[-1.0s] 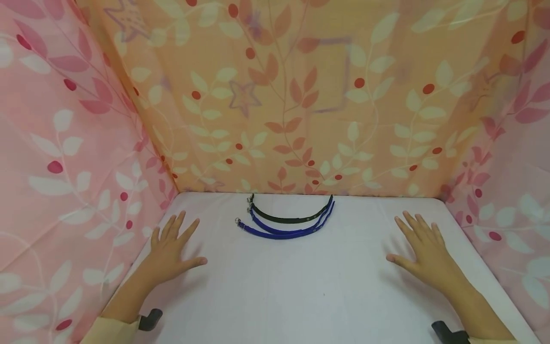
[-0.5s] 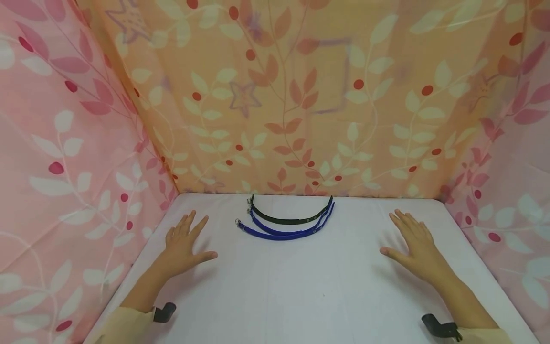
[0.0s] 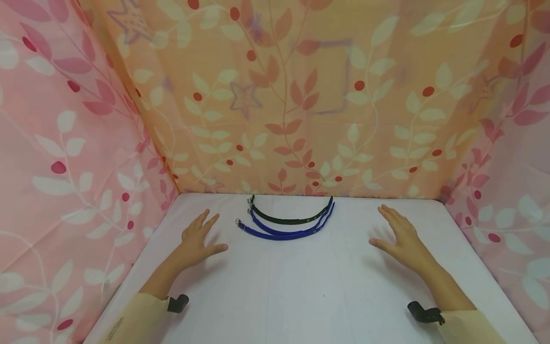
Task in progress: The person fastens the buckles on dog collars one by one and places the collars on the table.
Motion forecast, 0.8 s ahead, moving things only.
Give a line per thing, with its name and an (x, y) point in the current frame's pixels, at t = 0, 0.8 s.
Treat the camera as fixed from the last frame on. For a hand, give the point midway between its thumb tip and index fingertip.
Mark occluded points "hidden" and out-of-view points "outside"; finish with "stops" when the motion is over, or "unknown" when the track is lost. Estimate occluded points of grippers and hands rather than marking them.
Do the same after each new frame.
left hand: (220, 232) (230, 225)
right hand: (375, 226) (357, 216)

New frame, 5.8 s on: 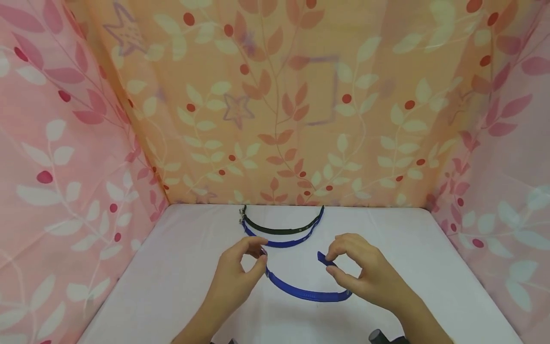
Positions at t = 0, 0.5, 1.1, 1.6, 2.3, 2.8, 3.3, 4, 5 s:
blue dog collar with metal buckle: (311, 296) (316, 294) (310, 306) (307, 307) (305, 298) (303, 308) (299, 302) (299, 291) (294, 309)
left hand: (265, 252) (274, 264) (291, 280) (289, 280) (292, 278) (293, 281) (292, 282) (275, 261) (296, 280)
right hand: (327, 267) (316, 277) (306, 286) (303, 286) (302, 281) (299, 283) (295, 283) (304, 275) (307, 269)

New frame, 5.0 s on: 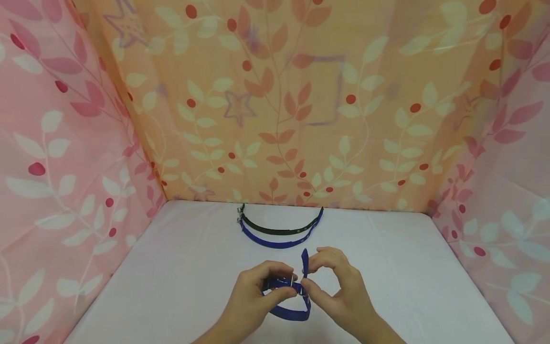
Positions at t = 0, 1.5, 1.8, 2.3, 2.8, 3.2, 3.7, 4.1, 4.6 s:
blue dog collar with metal buckle: (290, 314) (286, 308) (291, 308) (293, 313) (299, 298) (299, 291) (291, 306) (292, 313) (292, 318)
left hand: (294, 284) (289, 282) (293, 288) (292, 288) (277, 271) (285, 273) (289, 283) (293, 292) (291, 285)
right hand: (306, 274) (305, 282) (299, 291) (295, 289) (302, 279) (305, 277) (297, 280) (298, 288) (298, 285)

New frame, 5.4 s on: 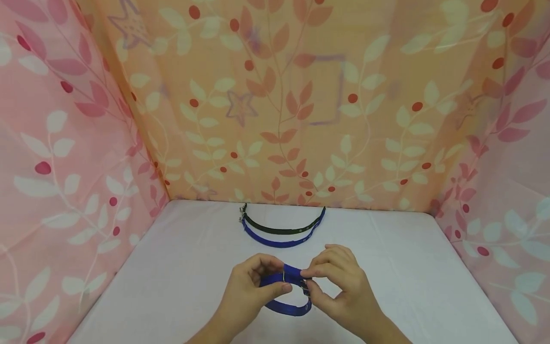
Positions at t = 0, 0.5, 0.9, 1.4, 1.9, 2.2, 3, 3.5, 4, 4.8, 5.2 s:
blue dog collar with metal buckle: (288, 310) (286, 308) (282, 309) (289, 307) (281, 299) (282, 290) (289, 290) (298, 263) (299, 258) (298, 238) (275, 242)
left hand: (287, 278) (289, 282) (290, 283) (292, 287) (283, 272) (276, 266) (267, 259) (277, 253) (281, 255) (278, 256) (256, 267)
right hand: (304, 280) (309, 285) (309, 285) (302, 287) (304, 275) (302, 280) (311, 278) (322, 272) (322, 273) (316, 258) (293, 262)

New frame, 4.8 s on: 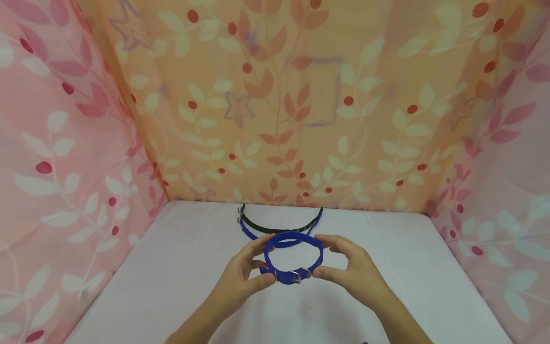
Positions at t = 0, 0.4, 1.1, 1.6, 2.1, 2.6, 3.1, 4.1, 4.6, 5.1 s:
blue dog collar with metal buckle: (294, 236) (271, 242) (241, 247) (232, 243) (227, 243) (223, 241) (223, 244) stops
left hand: (274, 254) (252, 265) (224, 269) (215, 266) (212, 265) (209, 263) (208, 263) (207, 266) (205, 267) (205, 262)
right hand: (311, 256) (289, 260) (257, 267) (246, 260) (241, 260) (237, 259) stops

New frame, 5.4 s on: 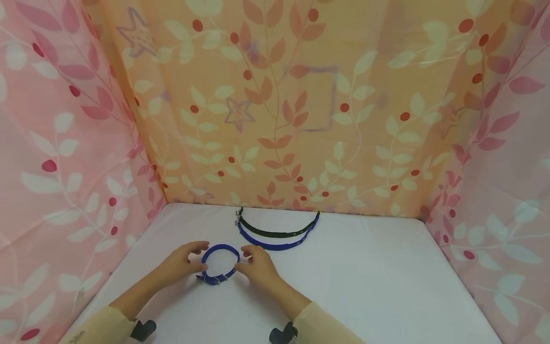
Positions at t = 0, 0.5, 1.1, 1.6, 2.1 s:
left hand: (206, 256) (217, 252) (230, 242) (236, 232) (237, 224)
right hand: (236, 259) (249, 255) (274, 243) (296, 231) (309, 222)

